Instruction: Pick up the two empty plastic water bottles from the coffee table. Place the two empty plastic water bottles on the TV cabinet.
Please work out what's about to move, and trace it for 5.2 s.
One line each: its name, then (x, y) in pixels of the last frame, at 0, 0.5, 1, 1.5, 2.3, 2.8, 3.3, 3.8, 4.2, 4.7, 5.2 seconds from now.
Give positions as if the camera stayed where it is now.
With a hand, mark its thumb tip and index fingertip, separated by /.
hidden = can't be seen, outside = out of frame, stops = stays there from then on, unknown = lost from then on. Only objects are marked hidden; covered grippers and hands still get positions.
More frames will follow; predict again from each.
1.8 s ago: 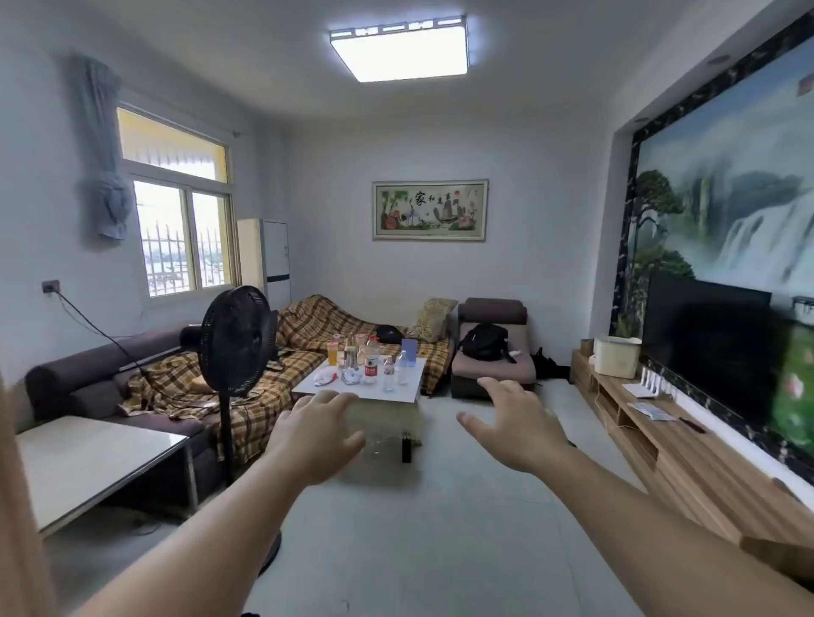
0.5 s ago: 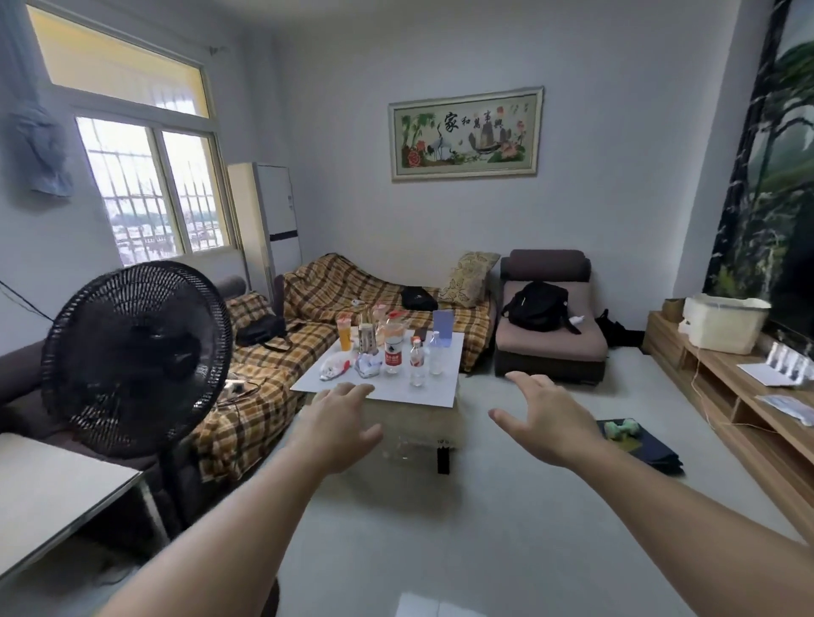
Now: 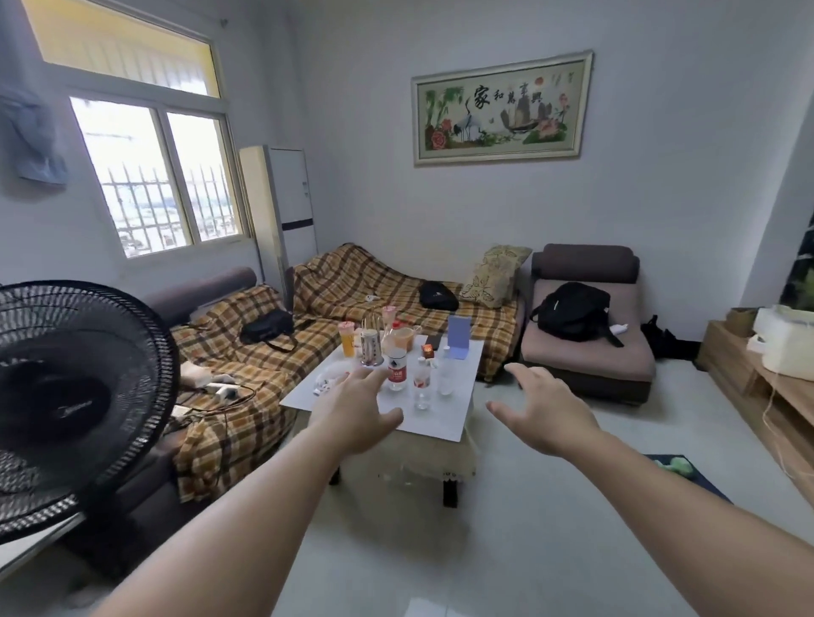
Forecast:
small white-capped water bottle with red label: (421, 384) (421, 384) (421, 384) (421, 384) (424, 383) (422, 382) (429, 339) (458, 321) (517, 322) (603, 364) (678, 422)
clear unlabeled bottle with white cap: (445, 374) (445, 374) (445, 374) (445, 374) (443, 375) (443, 370) (465, 322) (509, 320) (571, 341) (669, 405) (721, 499)
left hand: (402, 405)/(392, 364) (409, 345)/(401, 328) (427, 304)/(420, 292) (422, 305)/(413, 299) (427, 361)/(420, 361) (419, 358)/(418, 359) (433, 318)/(432, 316) (462, 299)/(462, 299) (522, 295)/(526, 294) (613, 336)/(624, 334) (701, 379)/(722, 378)
right hand: (488, 397)/(507, 359) (464, 331)/(476, 312) (465, 299)/(475, 286) (449, 292)/(455, 286) (445, 349)/(441, 349) (448, 345)/(448, 344) (463, 307)/(461, 307) (508, 296)/(508, 296) (571, 309)/(572, 307) (663, 364)/(662, 360) (723, 430)/(734, 435)

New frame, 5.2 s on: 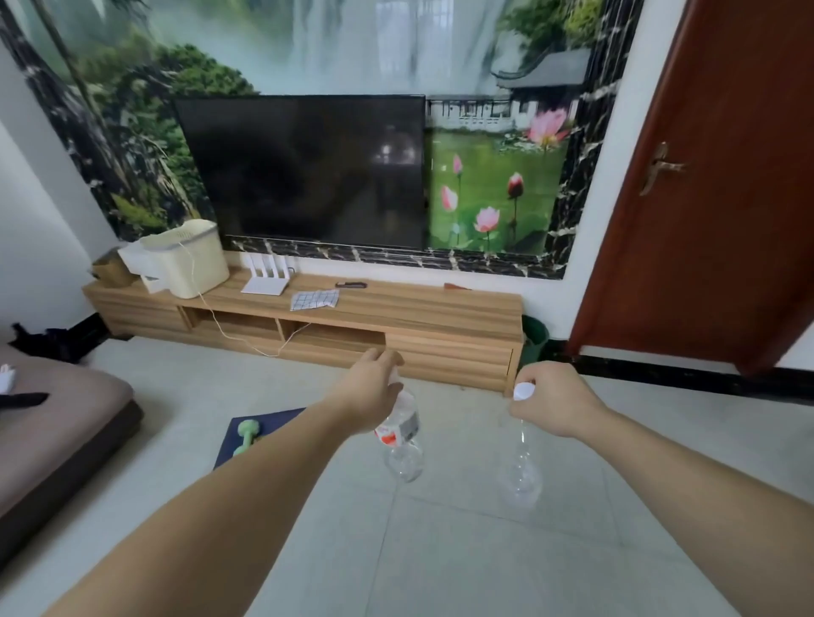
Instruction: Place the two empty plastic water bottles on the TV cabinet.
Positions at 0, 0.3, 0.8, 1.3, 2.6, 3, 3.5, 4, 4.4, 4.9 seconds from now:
small white-capped water bottle with red label: (399, 435) (438, 390) (430, 311) (433, 266) (469, 252) (472, 268) (469, 276) stops
clear unlabeled bottle with white cap: (521, 455) (523, 394) (504, 316) (486, 266) (495, 261) (490, 276) stops
left hand: (399, 378)/(399, 357) (447, 342)/(443, 321) (441, 280)/(436, 274) (441, 237)/(437, 234) (467, 241)/(469, 239) (471, 258)/(470, 256) (468, 267)/(467, 265) (467, 266)/(467, 261) (469, 247)/(466, 246) (459, 201)/(454, 197)
right hand: (512, 411)/(517, 403) (527, 363)/(543, 358) (500, 279)/(504, 276) (483, 236)/(487, 235) (495, 244)/(496, 242) (492, 261)/(492, 260) (491, 266)/(492, 265) (490, 266)/(490, 264) (486, 246)/(489, 247) (480, 193)/(483, 195)

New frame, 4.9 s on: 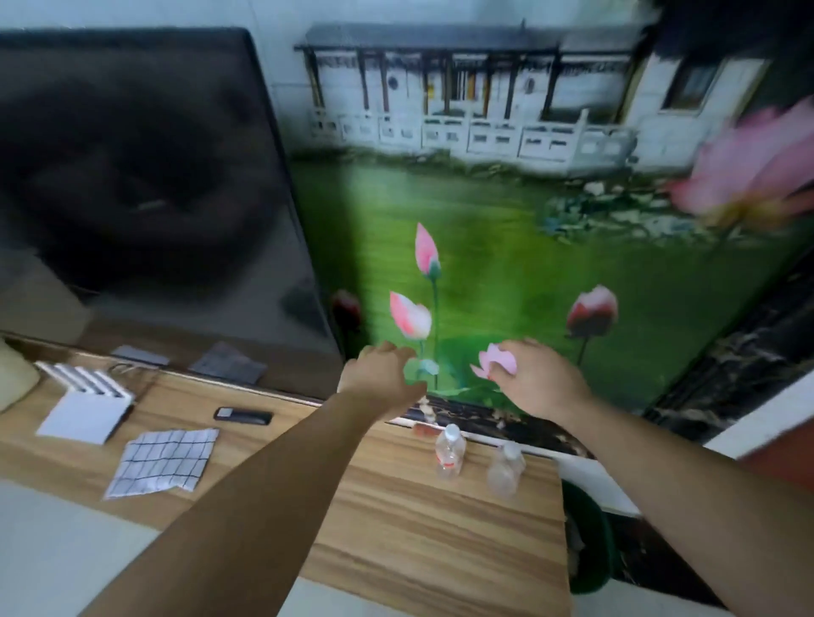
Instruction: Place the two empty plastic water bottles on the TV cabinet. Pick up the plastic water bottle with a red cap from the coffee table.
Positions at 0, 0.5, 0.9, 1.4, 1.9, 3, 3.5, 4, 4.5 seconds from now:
left hand: (425, 382)/(414, 350) (191, 521)/(175, 463) unknown
right hand: (488, 360)/(496, 350) (314, 419)/(319, 380) outside unknown

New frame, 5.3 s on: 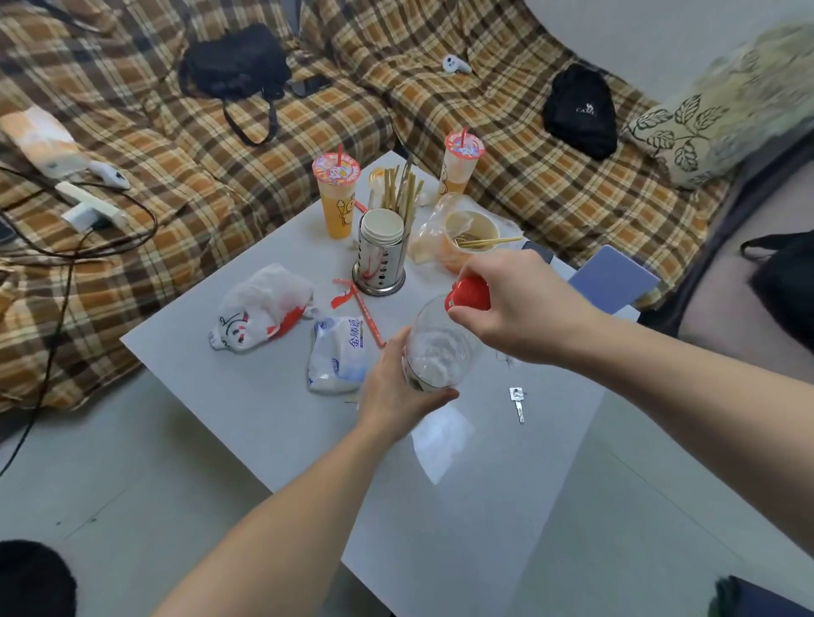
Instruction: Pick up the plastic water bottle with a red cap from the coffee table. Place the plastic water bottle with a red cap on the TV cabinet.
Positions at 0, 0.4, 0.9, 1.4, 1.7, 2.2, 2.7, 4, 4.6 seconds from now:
large water bottle with red cap: (444, 343) (521, 325) outside hidden hidden hidden hidden hidden hidden
left hand: (461, 394)/(418, 328) (522, 430)/(483, 337) outside unknown
right hand: (444, 303)/(458, 285) (599, 245)/(627, 232) unknown

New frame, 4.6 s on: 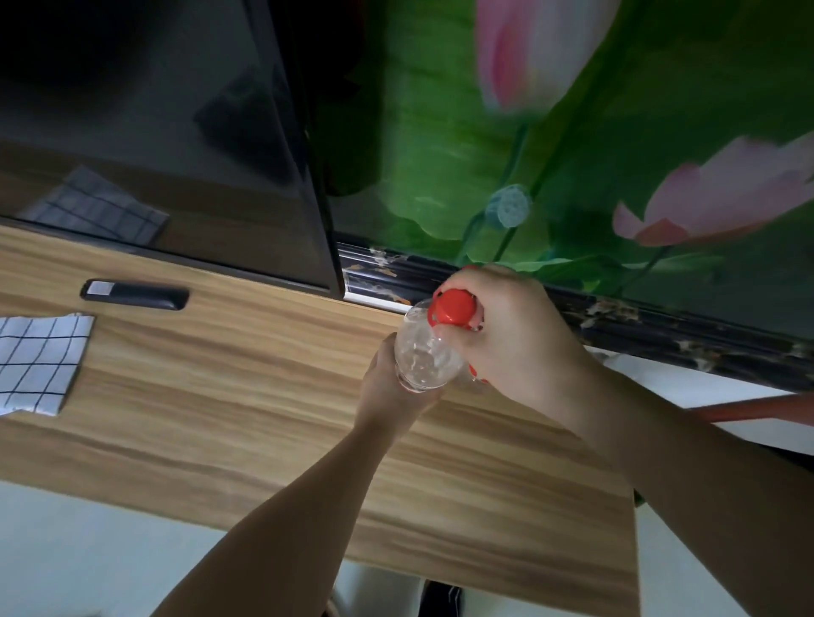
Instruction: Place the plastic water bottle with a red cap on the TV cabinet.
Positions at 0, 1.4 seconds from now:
large water bottle with red cap: (431, 345) (441, 332)
left hand: (449, 388)/(409, 339) (449, 378)/(419, 326)
right hand: (438, 324)/(437, 299) (449, 301)/(458, 275)

